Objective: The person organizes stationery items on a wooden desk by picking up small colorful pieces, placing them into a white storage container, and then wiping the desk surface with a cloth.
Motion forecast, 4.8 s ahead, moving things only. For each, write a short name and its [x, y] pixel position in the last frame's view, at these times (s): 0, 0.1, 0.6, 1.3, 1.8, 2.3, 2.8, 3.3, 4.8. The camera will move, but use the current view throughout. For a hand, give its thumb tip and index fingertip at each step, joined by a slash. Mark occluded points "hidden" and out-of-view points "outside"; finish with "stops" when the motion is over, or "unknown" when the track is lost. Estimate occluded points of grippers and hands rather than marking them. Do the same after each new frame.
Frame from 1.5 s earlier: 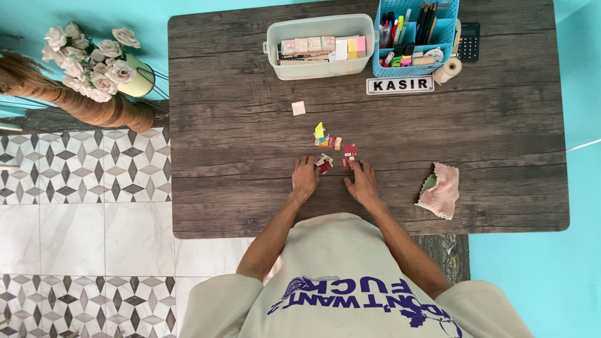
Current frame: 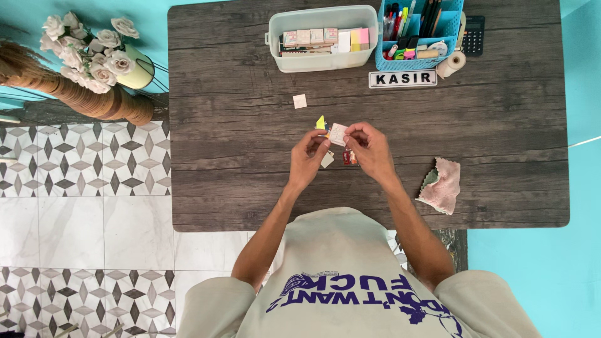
square card with red printed back: [338, 134] [338, 137] [328, 84] [316, 47] stops
red-backed card with pink writing: [349, 159] [349, 159] [349, 159] [349, 159] [349, 159] [349, 159] [349, 159] [348, 164] [336, 144]
left hand: [328, 144]/[327, 134] [330, 144]/[330, 136] [319, 91]/[320, 86] [320, 52]/[316, 52] [322, 50]/[318, 50] [318, 41]/[317, 41] [326, 127]/[324, 121] [319, 158]/[317, 151] [324, 139]/[331, 137]
right hand: [345, 138]/[345, 133] [344, 140]/[346, 136] [355, 155]/[359, 139] [361, 161]/[366, 149] [361, 161]/[365, 150] [357, 166]/[362, 150] [352, 172]/[355, 148] [351, 169]/[351, 153] [347, 148]/[345, 143]

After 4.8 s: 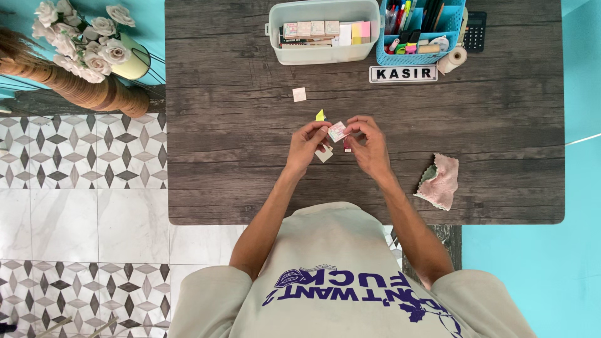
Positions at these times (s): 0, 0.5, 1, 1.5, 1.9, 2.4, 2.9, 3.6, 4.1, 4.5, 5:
red-backed card with pink writing: [337, 131] [333, 133] [329, 109] [327, 26] [327, 33] [317, 27] stops
square card with gray back: [324, 154] [324, 154] [324, 154] [324, 154] [324, 154] [324, 154] [324, 154] [324, 154] [324, 152] [324, 153] [324, 137]
left hand: [325, 128]/[331, 127] [324, 132]/[326, 125] [317, 129]/[314, 125] [317, 137]/[316, 135] [315, 139]/[313, 138] [315, 138]/[312, 136] [318, 152]/[313, 145] [317, 163]/[312, 150] [325, 164]/[316, 147] [324, 163]/[318, 148] [327, 147]/[318, 129]
right hand: [347, 138]/[345, 132] [343, 141]/[344, 132] [340, 117]/[342, 110] [335, 37]/[340, 35] [333, 45]/[341, 43] [335, 38]/[340, 38] [337, 63]/[340, 61] [345, 159]/[347, 147] [344, 163]/[347, 150] [344, 163]/[346, 150] [343, 154]/[346, 141]

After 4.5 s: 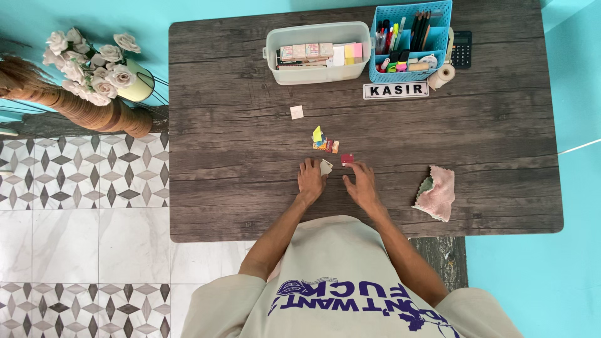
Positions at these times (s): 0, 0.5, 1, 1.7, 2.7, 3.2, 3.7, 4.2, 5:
square card with gray back: [325, 167] [324, 152] [331, 141] [333, 138] [292, 50] hidden hidden hidden [290, 50]
left hand: [326, 177]/[318, 162] [328, 161]/[319, 144] [335, 153]/[326, 134] [323, 147]/[324, 140] [293, 53]/[291, 51] [292, 60]/[292, 61] [289, 61]/[289, 61] [289, 70]/[290, 63] [305, 73]/[300, 65]
right hand: [345, 177]/[346, 164] [343, 168]/[346, 156] [341, 144]/[340, 135] [344, 144]/[341, 138] [353, 155]/[353, 145] [354, 154]/[353, 145] [355, 155]/[355, 146] [356, 156]/[356, 148] [350, 169]/[351, 149]

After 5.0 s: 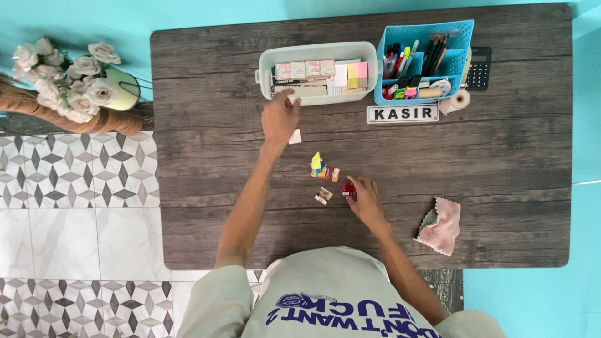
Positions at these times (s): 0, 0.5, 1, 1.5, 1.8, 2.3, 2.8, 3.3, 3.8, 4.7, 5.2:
square card with dark red back: [347, 189] [347, 189] [345, 193] [345, 193] [344, 198] [335, 198] [328, 209] [315, 209] [306, 112] [313, 74] [312, 73]
left hand: [298, 102]/[293, 92] [318, 186]/[315, 176] [319, 205]/[317, 196] [317, 207]/[314, 199] [317, 207]/[314, 199] [321, 189]/[331, 190] [318, 195]/[320, 186] [311, 197]/[312, 189] [298, 187]/[295, 179] stops
right hand: [348, 198]/[349, 177] [351, 200]/[352, 179] [348, 195]/[348, 178] [349, 193]/[349, 182] [351, 193]/[350, 187] [343, 191]/[346, 181] [342, 202]/[338, 196] [327, 201]/[327, 188] [321, 112]/[321, 108] [309, 79]/[317, 76] [316, 73]/[321, 70]

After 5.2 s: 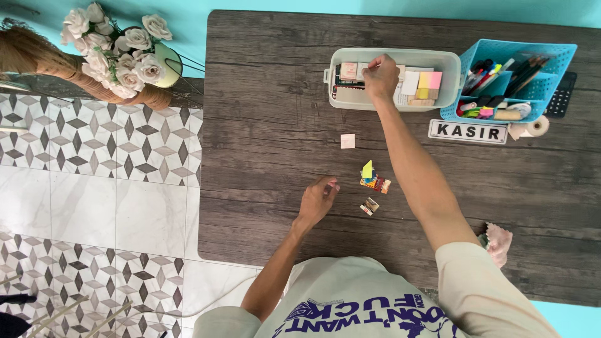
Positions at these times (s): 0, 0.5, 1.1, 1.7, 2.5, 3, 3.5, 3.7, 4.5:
square card with dark red back: [363, 70] [350, 73] stops
square card with brown printed back: [369, 206] [369, 206] [369, 206] [354, 199] [358, 198] [370, 196] [380, 204] [380, 201] [363, 135]
left hand: [337, 188]/[335, 180] [342, 195]/[340, 186] [342, 208]/[340, 197] [353, 204]/[342, 189] [350, 194]/[350, 188] [360, 189]/[358, 182] [365, 200]/[369, 198] [366, 200]/[370, 198] [344, 162]/[339, 155]
right hand: [365, 70]/[371, 67] [379, 132]/[387, 123] [375, 214]/[381, 198] [373, 219]/[380, 202] [373, 217]/[379, 200] [389, 197]/[383, 185] [390, 198]/[388, 188] [386, 195]/[388, 183] [370, 137]/[372, 130]

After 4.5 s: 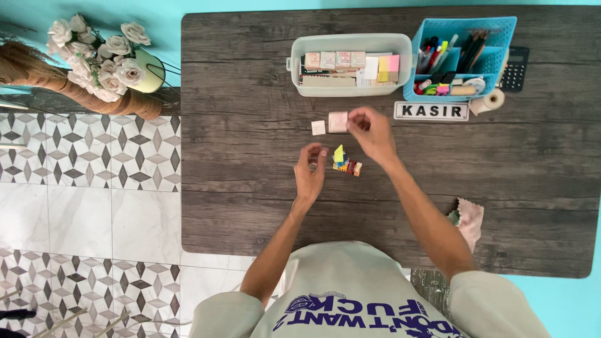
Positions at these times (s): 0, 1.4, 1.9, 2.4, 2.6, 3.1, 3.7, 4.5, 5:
square card with brown printed back: [338, 122] [335, 57] [323, 62] stops
pale pink square card: [318, 128] [318, 128] [318, 128] [318, 128] [318, 128] [312, 128] [314, 134] [342, 158] [339, 183]
left hand: [323, 151]/[319, 144] [326, 164]/[324, 161] [320, 159]/[318, 154] [321, 165]/[320, 156] [321, 168]/[318, 159] [312, 143]/[310, 126] [309, 139]/[310, 125] [338, 152]/[337, 147] [336, 173]/[337, 170]
right hand: [347, 125]/[348, 118] [329, 60]/[337, 61] [351, 79]/[356, 75] [354, 171]/[361, 156] [357, 185]/[364, 167] [348, 197]/[356, 174] [347, 195]/[354, 171] [351, 168]/[360, 149] [348, 173]/[348, 167]

